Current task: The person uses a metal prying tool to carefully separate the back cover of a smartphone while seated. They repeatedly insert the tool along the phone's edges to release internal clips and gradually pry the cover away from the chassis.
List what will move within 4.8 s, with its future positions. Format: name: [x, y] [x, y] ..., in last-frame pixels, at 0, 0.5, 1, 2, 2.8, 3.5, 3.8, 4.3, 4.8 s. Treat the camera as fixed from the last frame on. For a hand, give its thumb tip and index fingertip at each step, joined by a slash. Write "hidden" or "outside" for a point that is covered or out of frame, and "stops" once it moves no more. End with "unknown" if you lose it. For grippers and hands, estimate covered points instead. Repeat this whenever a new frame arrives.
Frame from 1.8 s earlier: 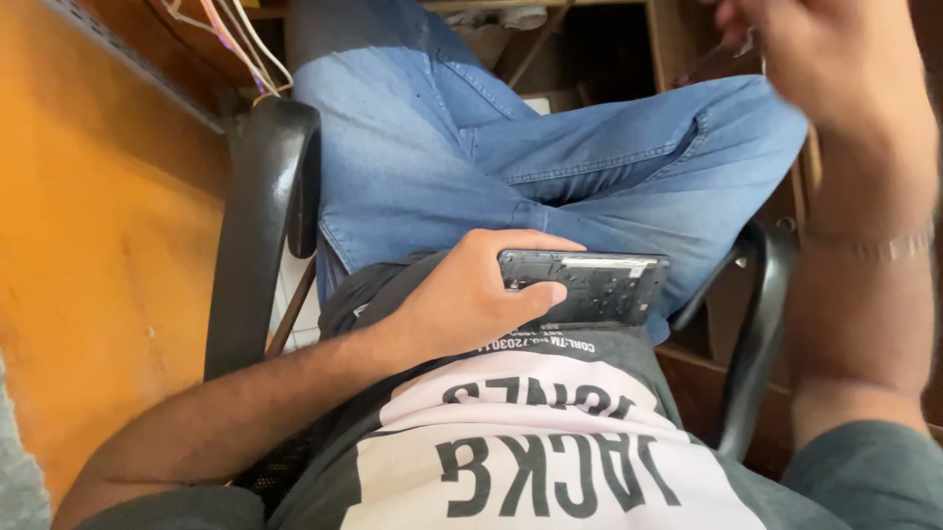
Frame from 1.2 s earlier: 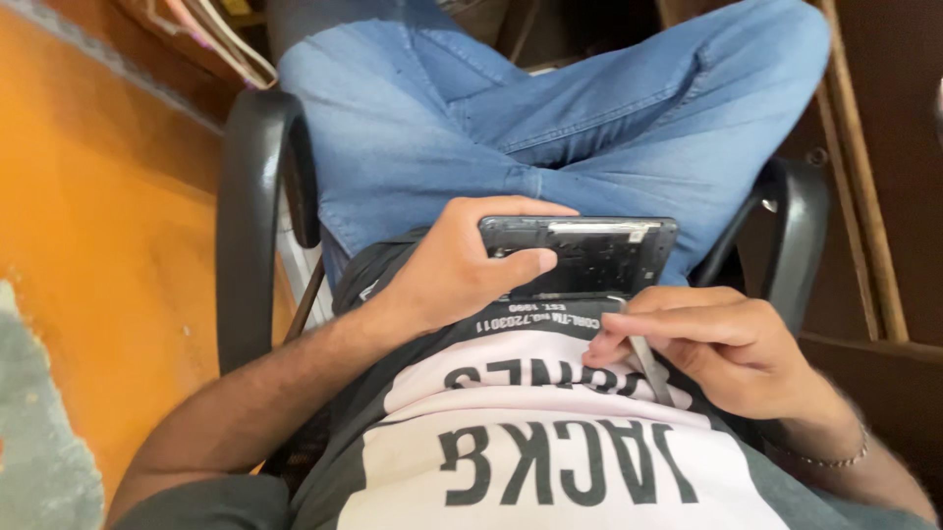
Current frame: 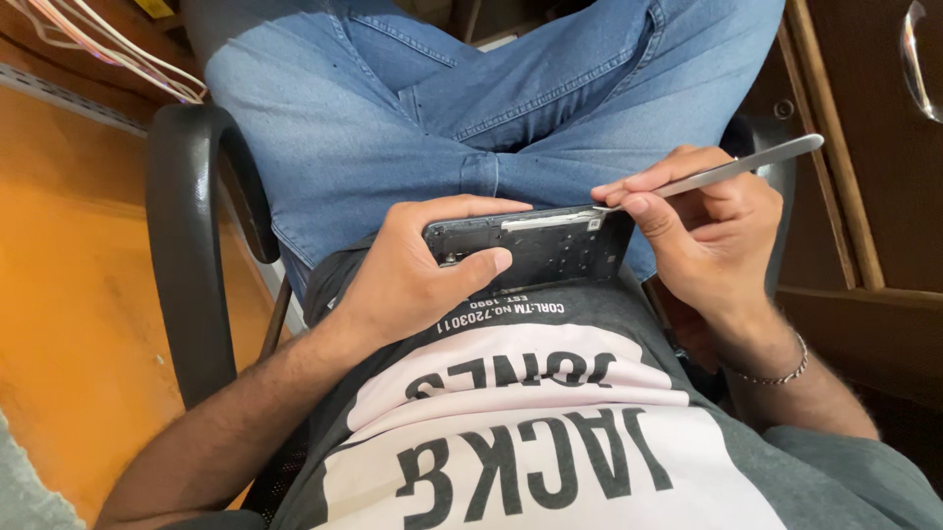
black smartphone: [533, 247] [534, 251] [536, 253] [534, 258] [536, 258] [530, 255] [532, 256] [538, 262] [535, 271]
metal prying tool: [713, 175] [685, 194] [684, 190] [669, 206] [685, 199] [711, 182] [683, 191] [621, 217] [585, 221]
left hand: [498, 260]/[524, 216] [498, 263]/[522, 221] [503, 261]/[529, 221] [503, 264]/[527, 224] [503, 265]/[529, 224] [497, 265]/[522, 222] [500, 264]/[525, 223] [505, 271]/[526, 226] [508, 276]/[521, 242]
right hand: [628, 193]/[636, 187] [608, 202]/[611, 197] [605, 205]/[609, 201] [589, 212]/[594, 206] [599, 208]/[608, 207] [629, 201]/[638, 200] [606, 206]/[612, 202] [539, 223]/[551, 215] [504, 234]/[513, 224]

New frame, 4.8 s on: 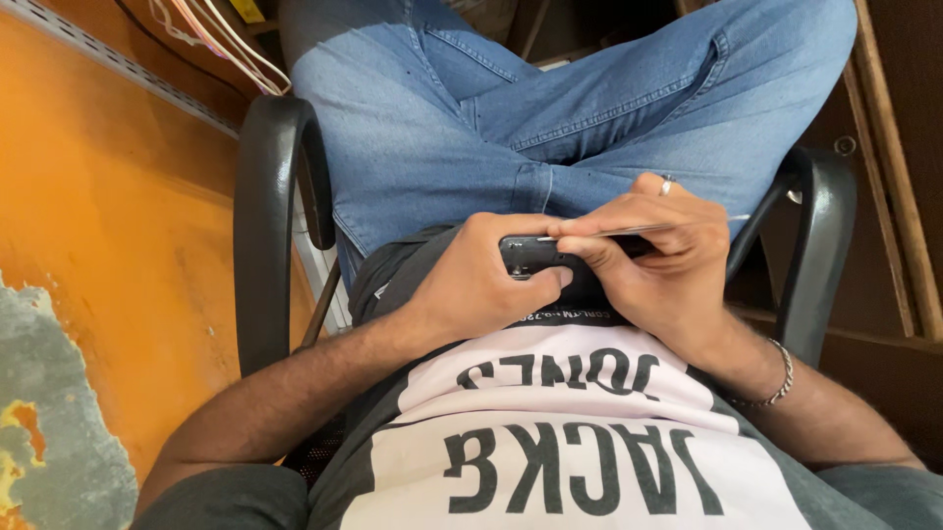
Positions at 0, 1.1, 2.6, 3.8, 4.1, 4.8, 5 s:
black smartphone: [586, 275] [588, 275] [583, 274] [566, 270] [576, 277] stops
metal prying tool: [644, 228] [667, 213] [641, 264] [597, 260] [610, 250] [658, 269] [631, 266]
right hand: [562, 236]/[573, 227] [576, 238]/[580, 223] [583, 242]/[577, 220] [547, 237]/[561, 236] [556, 239]/[567, 240] [572, 235]/[579, 210] [552, 242]/[562, 230]

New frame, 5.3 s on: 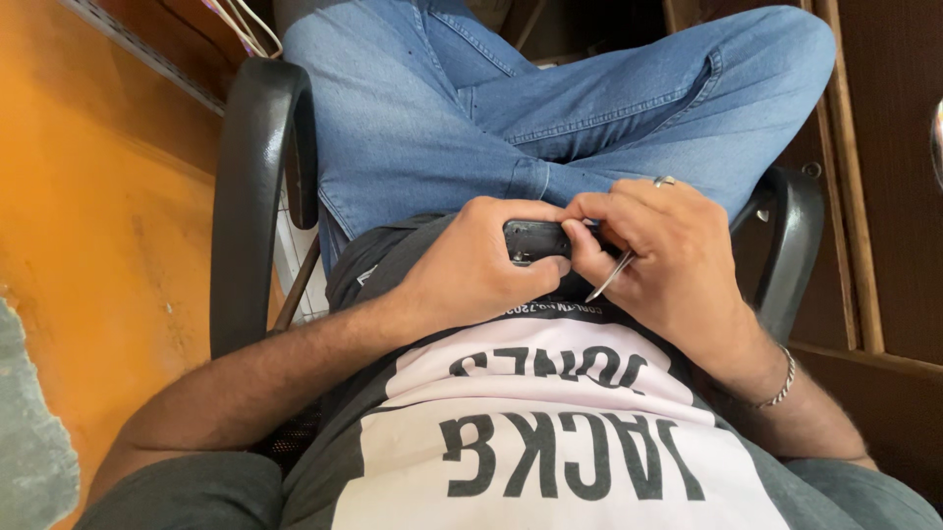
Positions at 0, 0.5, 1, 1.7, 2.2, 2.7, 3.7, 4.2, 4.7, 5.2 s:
black smartphone: [581, 274] [569, 268] [590, 261] [585, 268] [582, 270] [583, 271] [596, 263] [592, 267] [594, 261] [599, 261]
metal prying tool: [622, 261] [595, 280] [668, 262] [635, 290] [623, 296] [631, 300] [817, 301] [654, 307] [746, 256] [718, 250]
left hand: [560, 264]/[575, 235] [556, 260]/[576, 237] [554, 262]/[583, 226] [556, 267]/[587, 233] [554, 266]/[589, 235] [559, 268]/[591, 233] [560, 272]/[593, 236] [565, 267]/[594, 234] [569, 268]/[601, 231] [573, 272]/[604, 230]
right hand: [564, 232]/[576, 220] [569, 231]/[585, 220] [588, 220]/[607, 213] [576, 237]/[571, 228] [577, 237]/[566, 229] [588, 240]/[572, 231] [697, 234]/[705, 226] [600, 264]/[591, 231] [665, 241]/[671, 207] [649, 248]/[651, 232]

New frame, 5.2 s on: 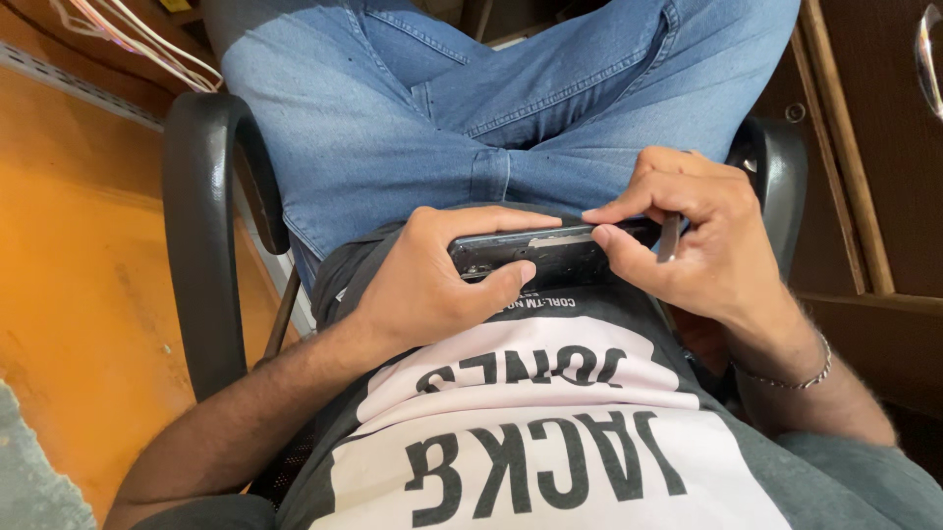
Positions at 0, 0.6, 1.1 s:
metal prying tool: [672, 228] [656, 207] [670, 220]
left hand: [522, 273]/[550, 225] [523, 272]/[554, 226] [533, 283]/[559, 242]
right hand: [604, 235]/[602, 219] [588, 233]/[604, 233] [601, 256]/[595, 254]

